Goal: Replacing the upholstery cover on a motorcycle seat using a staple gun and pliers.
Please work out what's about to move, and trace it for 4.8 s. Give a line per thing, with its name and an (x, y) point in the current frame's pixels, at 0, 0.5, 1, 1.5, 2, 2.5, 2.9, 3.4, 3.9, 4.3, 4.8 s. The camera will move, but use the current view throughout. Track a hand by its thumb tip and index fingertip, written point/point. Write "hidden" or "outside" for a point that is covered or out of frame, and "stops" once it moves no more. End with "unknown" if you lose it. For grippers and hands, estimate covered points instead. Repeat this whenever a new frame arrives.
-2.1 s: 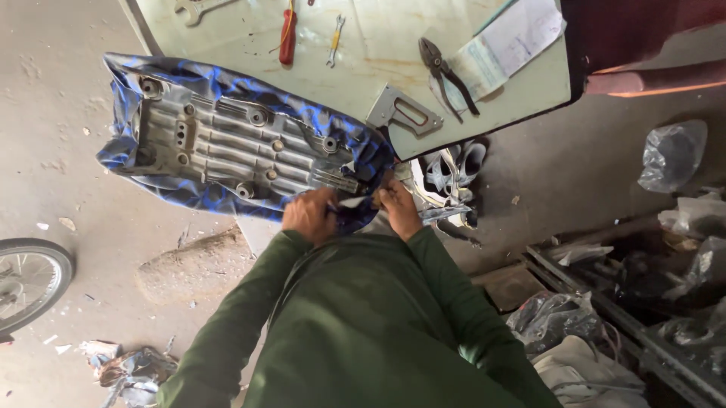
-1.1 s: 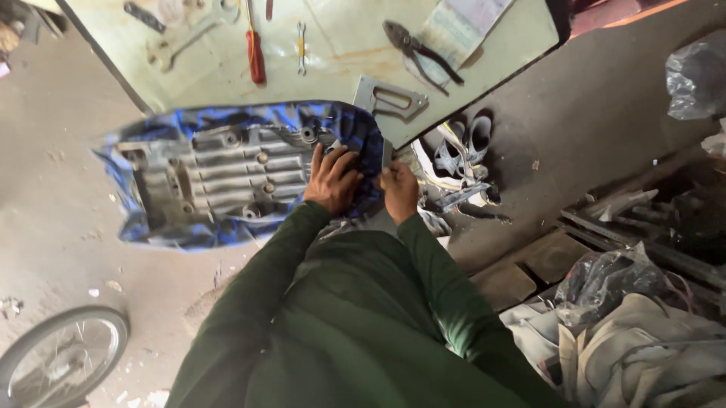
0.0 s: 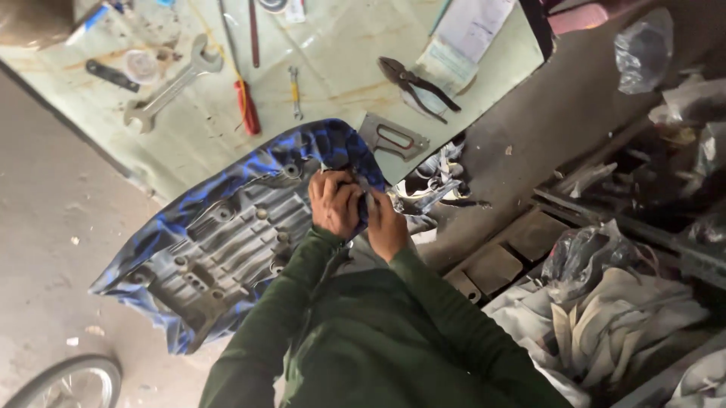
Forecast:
motorcycle seat with blue-black cover: (238, 232) (233, 242) (229, 255) (229, 255) (229, 255) (229, 255) (269, 246) (289, 230) (281, 226) stops
cutting blade with yellow grip: (365, 190) (365, 213) (347, 214) (338, 218) (343, 223) (392, 187) (401, 56) stops
scrap of blue cover fabric: hidden hidden (318, 189) (304, 199) (257, 186) (236, 147) hidden hidden hidden hidden hidden
silver staple gun: (392, 138) (392, 138) (392, 138) (392, 138) (392, 138) (392, 138) (408, 132) (431, 148) (420, 171) (422, 177) (417, 167)
left hand: (357, 195)/(356, 189) (356, 210)/(355, 213) (332, 205)/(320, 175) (308, 206)/(307, 196) (261, 191)/(270, 187) (204, 172)/(221, 139) (351, 196)/(278, 171) (395, 187)/(328, 176) (395, 182)/(342, 171) stops
right hand: (369, 207)/(369, 194) (367, 221)/(369, 208) (347, 227)/(350, 216) (344, 222)/(343, 211) (343, 238)/(344, 225) (395, 198)/(397, 197) (402, 145)/(415, 122) (442, 162)/(438, 133) (436, 175)/(426, 169) (425, 177)/(420, 169) (431, 167)/(417, 157)

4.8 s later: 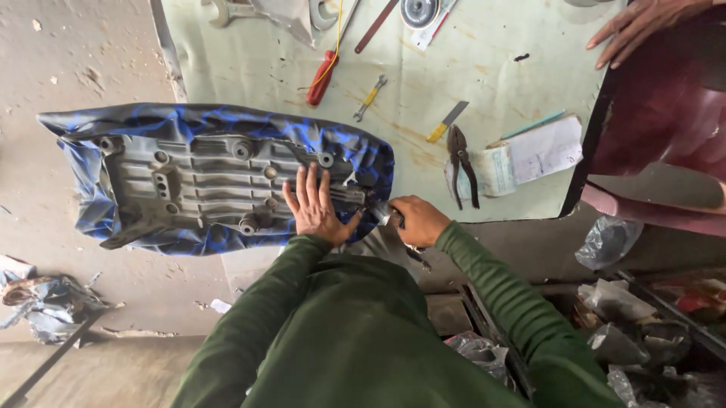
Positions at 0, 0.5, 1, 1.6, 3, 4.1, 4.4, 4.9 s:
motorcycle seat with blue-black cover: (227, 179) (207, 172) (227, 186) (207, 176) (150, 221) (247, 137) (255, 164) (271, 173)
silver staple gun: (387, 212) (388, 224) (406, 230) (394, 185) (412, 205) (386, 253) (471, 178) (476, 89)
left hand: (360, 216)/(321, 170) (356, 218)/(324, 174) (362, 221)/(327, 174) (355, 225)/(326, 171) (233, 205)/(232, 188) (150, 158)/(159, 149) (171, 207)/(175, 191) (209, 218)/(208, 212)
right hand: (398, 224)/(392, 206) (401, 238)/(396, 217) (409, 238)/(411, 221) (417, 192)/(407, 175) (396, 210)/(420, 206) (389, 275)/(404, 265) (460, 196)/(476, 198) (428, 92)/(435, 95)

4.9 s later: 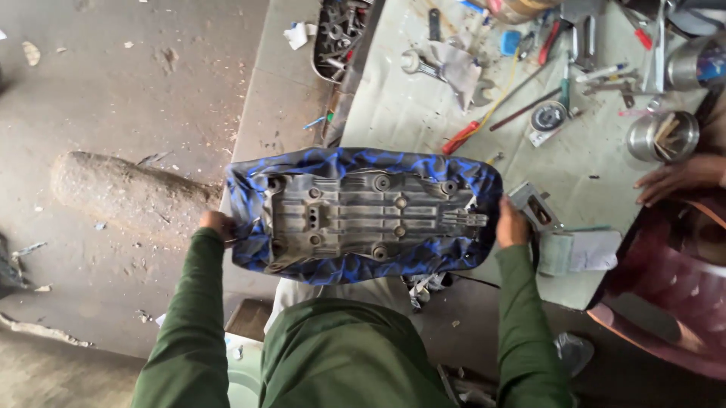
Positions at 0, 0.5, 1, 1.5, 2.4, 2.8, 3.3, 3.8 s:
motorcycle seat with blue-black cover: (363, 215) (391, 212) (372, 190) (380, 203) (495, 202) (490, 196) (491, 185) (518, 197)
white pen with blue cap: (601, 74) (601, 74) (601, 74) (601, 74) (601, 74) (601, 74) (599, 78) (609, 108)
left hand: (244, 226)/(243, 220) (124, 158)/(198, 129) (235, 160)/(232, 150) (253, 158)/(228, 155) (396, 172)/(359, 160) (457, 175)/(441, 141) (482, 170)/(458, 129) (501, 173)/(486, 138)
right hand: (507, 200)/(503, 203) (620, 242)/(604, 203) (582, 201)/(655, 187) (508, 225)/(537, 219) (631, 199)/(641, 201) (610, 105)/(612, 102) (609, 70)/(611, 81) (618, 109)/(606, 105)

